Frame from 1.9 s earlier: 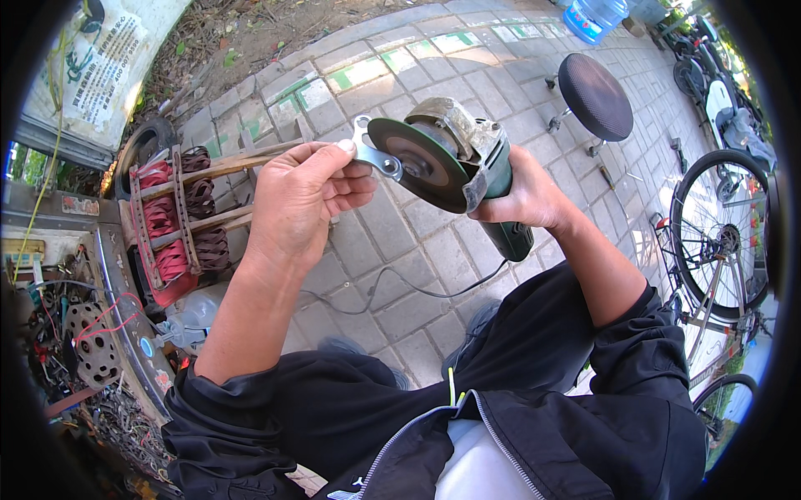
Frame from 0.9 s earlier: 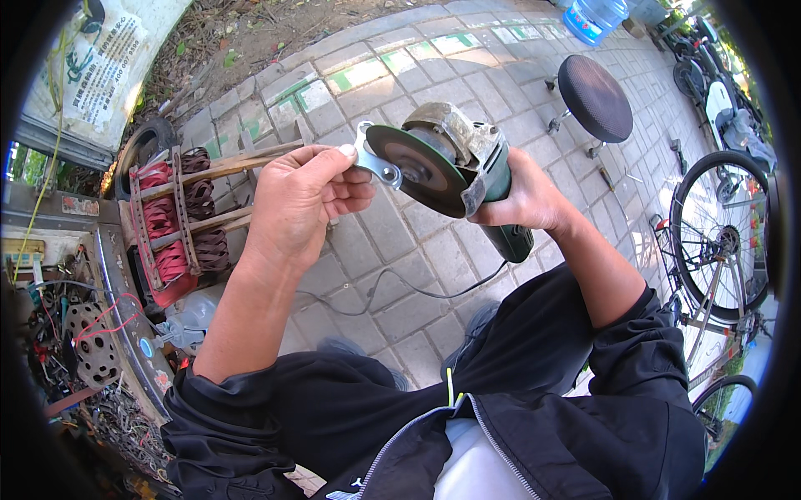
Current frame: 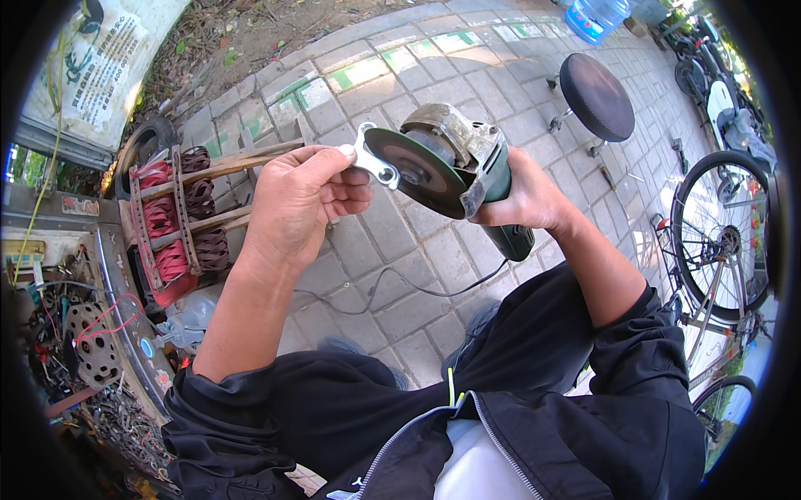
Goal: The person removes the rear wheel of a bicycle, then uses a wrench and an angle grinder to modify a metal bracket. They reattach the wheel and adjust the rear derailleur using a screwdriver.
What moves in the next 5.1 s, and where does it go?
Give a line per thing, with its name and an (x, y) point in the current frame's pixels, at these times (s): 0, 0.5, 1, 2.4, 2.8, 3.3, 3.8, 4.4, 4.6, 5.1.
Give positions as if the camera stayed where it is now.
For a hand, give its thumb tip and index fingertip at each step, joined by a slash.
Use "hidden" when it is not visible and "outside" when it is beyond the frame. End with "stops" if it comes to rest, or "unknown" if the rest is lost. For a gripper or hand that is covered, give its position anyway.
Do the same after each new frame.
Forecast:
green angle grinder: (473, 176) (474, 179) (474, 178) (457, 145) (433, 137) (423, 146) (404, 152) (367, 193) (369, 192) (384, 189)
silver metal bracket: (368, 159) (368, 160) (366, 161) (338, 174) (376, 182) (357, 164) (348, 177) (207, 310) (210, 298) (288, 210)
left hand: (344, 149)/(354, 160) (342, 150)/(356, 158) (342, 151)/(352, 162) (320, 167)/(322, 150) (386, 210)/(376, 191) (389, 212)/(382, 179) (374, 216)/(365, 189) (222, 327)/(189, 282) (224, 315)/(192, 269) (289, 219)/(272, 186)
right hand: (473, 216)/(458, 162) (475, 219)/(458, 162) (474, 218)/(458, 163) (458, 114)/(453, 125) (446, 99)/(446, 113) (436, 109)/(435, 123) (410, 116)/(411, 129) (357, 180)/(363, 183) (357, 182)/(368, 182) (376, 186)/(395, 192)

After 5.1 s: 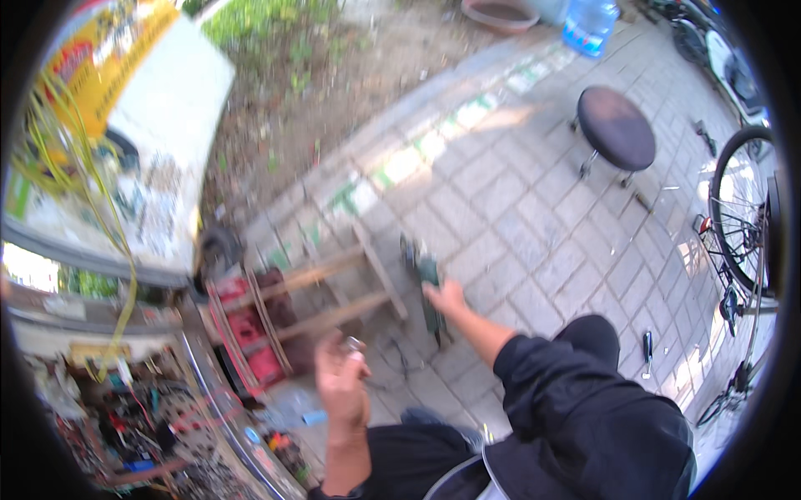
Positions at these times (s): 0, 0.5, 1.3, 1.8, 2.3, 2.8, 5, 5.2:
green angle grinder: (428, 285) (415, 296) stops
silver metal bracket: (354, 347) (564, 388) hidden hidden hidden hidden hidden hidden
left hand: (357, 356)/(337, 330) (559, 381)/(565, 376) unknown
right hand: (421, 286)/(438, 284) (605, 382)/(589, 369) unknown

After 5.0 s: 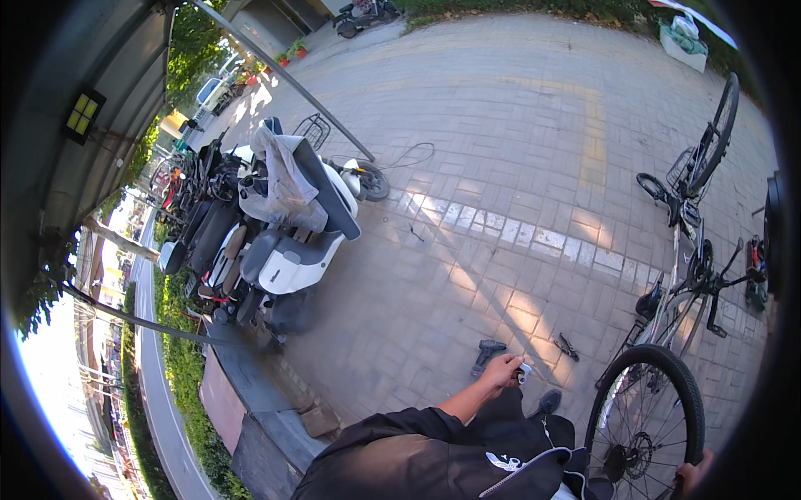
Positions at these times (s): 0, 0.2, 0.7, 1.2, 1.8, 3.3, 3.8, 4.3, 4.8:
silver metal bracket: (523, 371) (504, 364) (477, 390) (516, 390) (601, 358) (612, 412) (611, 381) (609, 375) (607, 376)
bicycle rear wheel: (643, 437) (634, 410) (640, 278) (654, 272) stops
left hand: (523, 357)/(526, 361) (499, 351)/(504, 354) (476, 379)/(477, 380) (515, 378)/(514, 382) (604, 348)/(603, 352) (607, 389)/(606, 386) (616, 377)/(614, 379) (614, 372)/(612, 373) (612, 372)/(610, 373)
right hand: (680, 460)/(693, 445) (672, 419)/(679, 413) (656, 293)/(660, 296) (676, 276)/(687, 281) (617, 360)/(612, 359) (611, 413)/(612, 408) (627, 393)/(623, 393) (632, 371)/(627, 376) (633, 378)/(632, 381)

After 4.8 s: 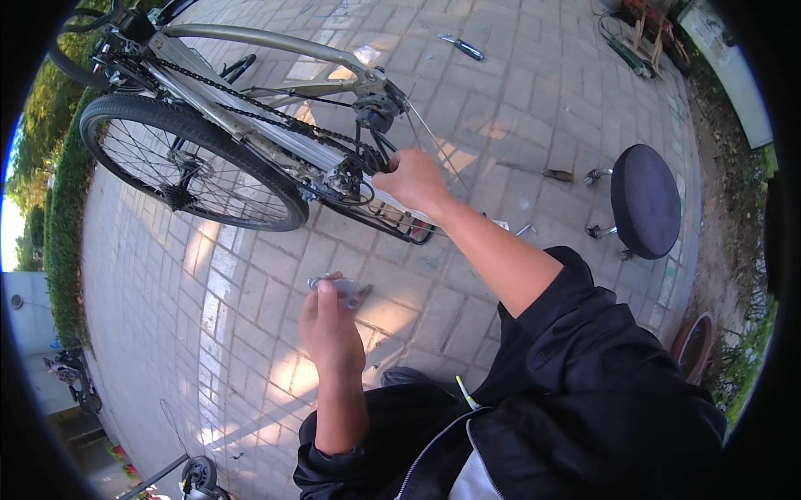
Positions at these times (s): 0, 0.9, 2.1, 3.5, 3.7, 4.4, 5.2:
silver metal bracket: (338, 289) (419, 284) (419, 276) (429, 269) (429, 269) (435, 262) (446, 249)
black rear derailleur: (359, 170) (426, 245) (411, 251) (402, 256) (401, 256) (404, 257) (411, 255)
left hand: (321, 282)/(338, 274) (410, 272)/(422, 270) (416, 278)/(425, 266) (410, 281)/(399, 276) (408, 283)/(398, 279) (410, 282)/(401, 276) (419, 277)/(410, 273)
right hand: (379, 182)/(394, 178) (444, 222)/(464, 200) (431, 296)/(425, 285) (434, 285)/(444, 277) (434, 287)/(437, 275) (442, 263)/(438, 266) (447, 259)/(444, 255)

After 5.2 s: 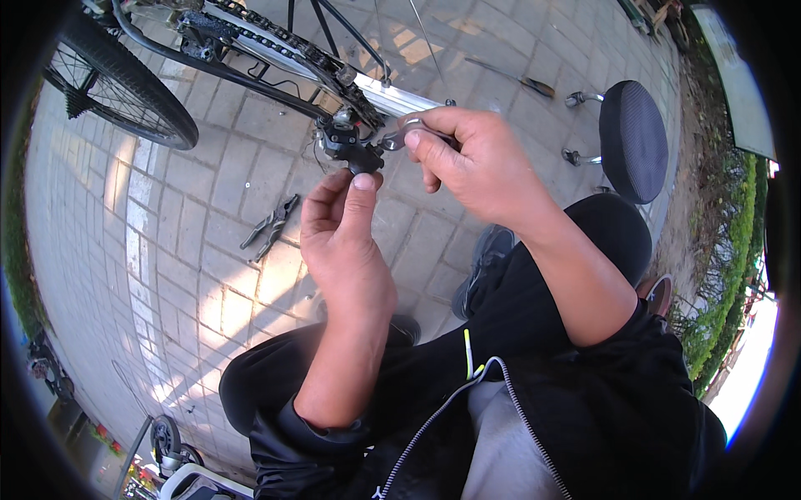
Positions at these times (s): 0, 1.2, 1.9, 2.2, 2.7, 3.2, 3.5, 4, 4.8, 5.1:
silver metal bracket: (405, 134) (405, 131) (417, 150) (419, 142) (460, 79) outside outside outside outside outside
black rear derailleur: (349, 141) (351, 142) (349, 142) (354, 143) (352, 143) (363, 130) stops
left hand: (360, 177)/(346, 172) (362, 180)/(347, 174) (361, 179)/(347, 174) (361, 179)/(347, 174) (365, 181)/(355, 176) (377, 169)/(369, 163) stops
right hand: (408, 148)/(401, 145) (414, 131)/(400, 121) (430, 165)/(422, 146) (438, 159)/(425, 144) (495, 76)/(468, 54) outside outside outside outside outside

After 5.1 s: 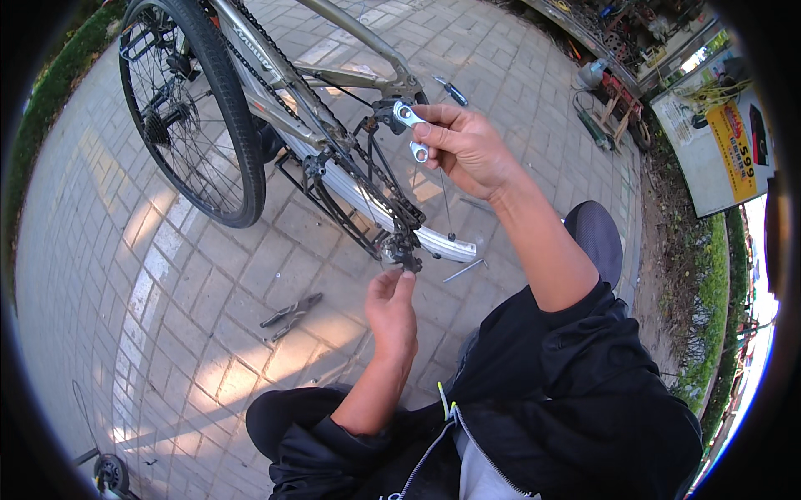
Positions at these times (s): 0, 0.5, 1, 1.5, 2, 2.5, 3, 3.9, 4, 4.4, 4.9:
silver metal bracket: (411, 129) (378, 131) (377, 138) (372, 149) (452, 247) (430, 283) (432, 273) (429, 268) (427, 269) (426, 263) (419, 249)
black rear derailleur: (400, 247) (403, 246) (406, 244) (404, 247) (401, 249) (399, 250) (393, 256) (392, 256) (389, 255) (386, 259) (396, 254)
left hand: (407, 273)/(401, 270) (409, 272)/(403, 269) (415, 272)/(408, 269) (412, 272)/(407, 271) (413, 277)/(408, 273) (415, 285)/(412, 272) (417, 288)/(414, 278) (398, 278)/(387, 269) (396, 279)/(386, 270) (393, 281)/(382, 272) (403, 278)/(392, 270)
right hand: (417, 128)/(408, 117) (384, 132)/(388, 128) (372, 140)/(380, 143) (381, 151)/(393, 149) (456, 257)/(461, 240) (429, 299)/(430, 283) (428, 280)/(426, 267) (427, 278)/(427, 268) (426, 279)/(425, 268) (425, 271)/(427, 267) (420, 253)/(431, 262)

